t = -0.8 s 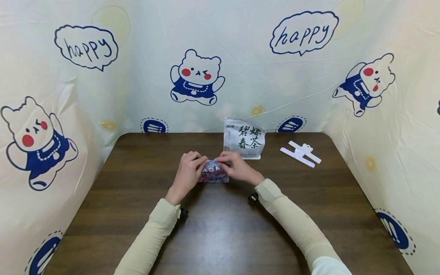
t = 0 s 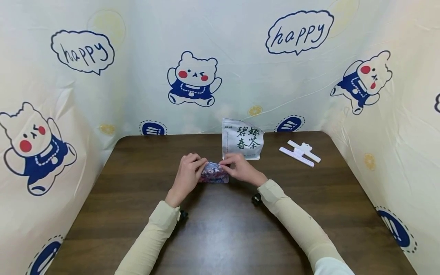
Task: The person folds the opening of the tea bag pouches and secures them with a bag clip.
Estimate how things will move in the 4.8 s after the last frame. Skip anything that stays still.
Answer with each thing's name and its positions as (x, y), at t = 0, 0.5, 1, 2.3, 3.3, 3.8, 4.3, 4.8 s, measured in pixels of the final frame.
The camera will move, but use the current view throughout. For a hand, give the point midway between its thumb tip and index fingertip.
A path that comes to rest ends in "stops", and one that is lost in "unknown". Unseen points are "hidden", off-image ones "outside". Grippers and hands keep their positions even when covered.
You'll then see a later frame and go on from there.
lavender bag clip: (297, 156) (297, 156) (297, 156) hidden (296, 156) (296, 158) (290, 161) (276, 167)
right hand: (212, 167) (215, 168) (216, 168) (270, 151) (291, 153) (290, 155) (284, 160) (269, 163)

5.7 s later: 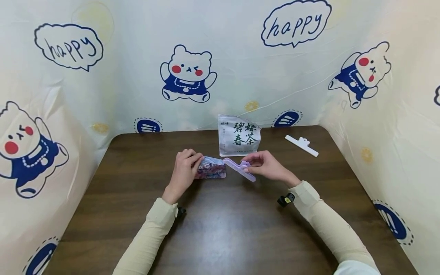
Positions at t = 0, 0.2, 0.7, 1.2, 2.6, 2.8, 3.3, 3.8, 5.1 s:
purple Chagee tea pouch: (210, 169) (210, 169) (210, 169) (210, 169) (209, 170) (209, 170) (206, 169) (205, 168) (201, 168)
lavender bag clip: (241, 168) (237, 165) (233, 159) (232, 159) (221, 160) (220, 159) (219, 159) (215, 158) (209, 157)
left hand: (197, 158) (197, 158) (198, 160) (198, 160) (197, 160) (197, 160) (193, 158) (191, 158) (185, 157)
right hand: (237, 167) (234, 164) (231, 159) (229, 158) (216, 159) (215, 158) (214, 158) (210, 158) (206, 157)

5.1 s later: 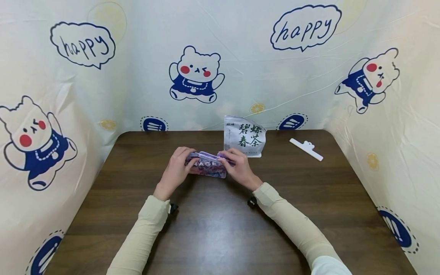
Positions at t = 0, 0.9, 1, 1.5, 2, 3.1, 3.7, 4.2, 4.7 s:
purple Chagee tea pouch: (207, 167) (207, 167) (207, 167) (206, 167) (207, 167) (192, 162) (192, 147) stops
lavender bag clip: (214, 157) (211, 157) (211, 157) (210, 157) (207, 161) (193, 156) (193, 136) (196, 134) (196, 135)
left hand: (191, 156) (191, 155) (190, 155) (191, 156) (192, 159) (183, 153) (183, 136) stops
right hand: (212, 157) (207, 155) (206, 155) (206, 155) (202, 157) (190, 155) (189, 138) (192, 135) (192, 135)

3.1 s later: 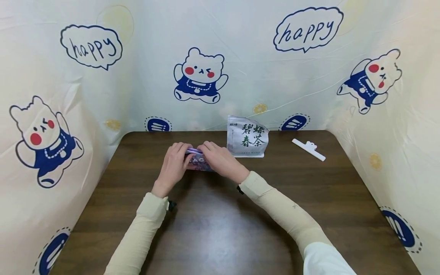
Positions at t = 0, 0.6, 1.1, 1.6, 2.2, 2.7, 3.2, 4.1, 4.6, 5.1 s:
purple Chagee tea pouch: (197, 161) (196, 147) stops
white tea pouch with green characters: (247, 137) (247, 137) (247, 137) (247, 137) (247, 137) (247, 137) (248, 137) (236, 155) stops
lavender bag clip: (200, 152) (199, 134) (203, 132) (202, 132) (217, 129) stops
left hand: (187, 152) (187, 136) (190, 135) (190, 134) (209, 126) (232, 119) (238, 122) (223, 138) (225, 138) (229, 138)
right hand: (194, 155) (193, 137) (196, 135) (196, 135) (223, 122) (248, 122) (250, 123) (237, 139) (241, 144) (243, 141)

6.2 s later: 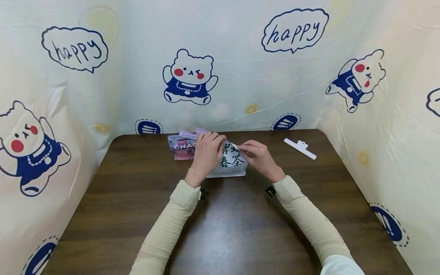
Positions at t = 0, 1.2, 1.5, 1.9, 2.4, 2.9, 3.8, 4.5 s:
left hand: (219, 140) (232, 145) (234, 144) (234, 143) (234, 143) (227, 143) (222, 146) (222, 144)

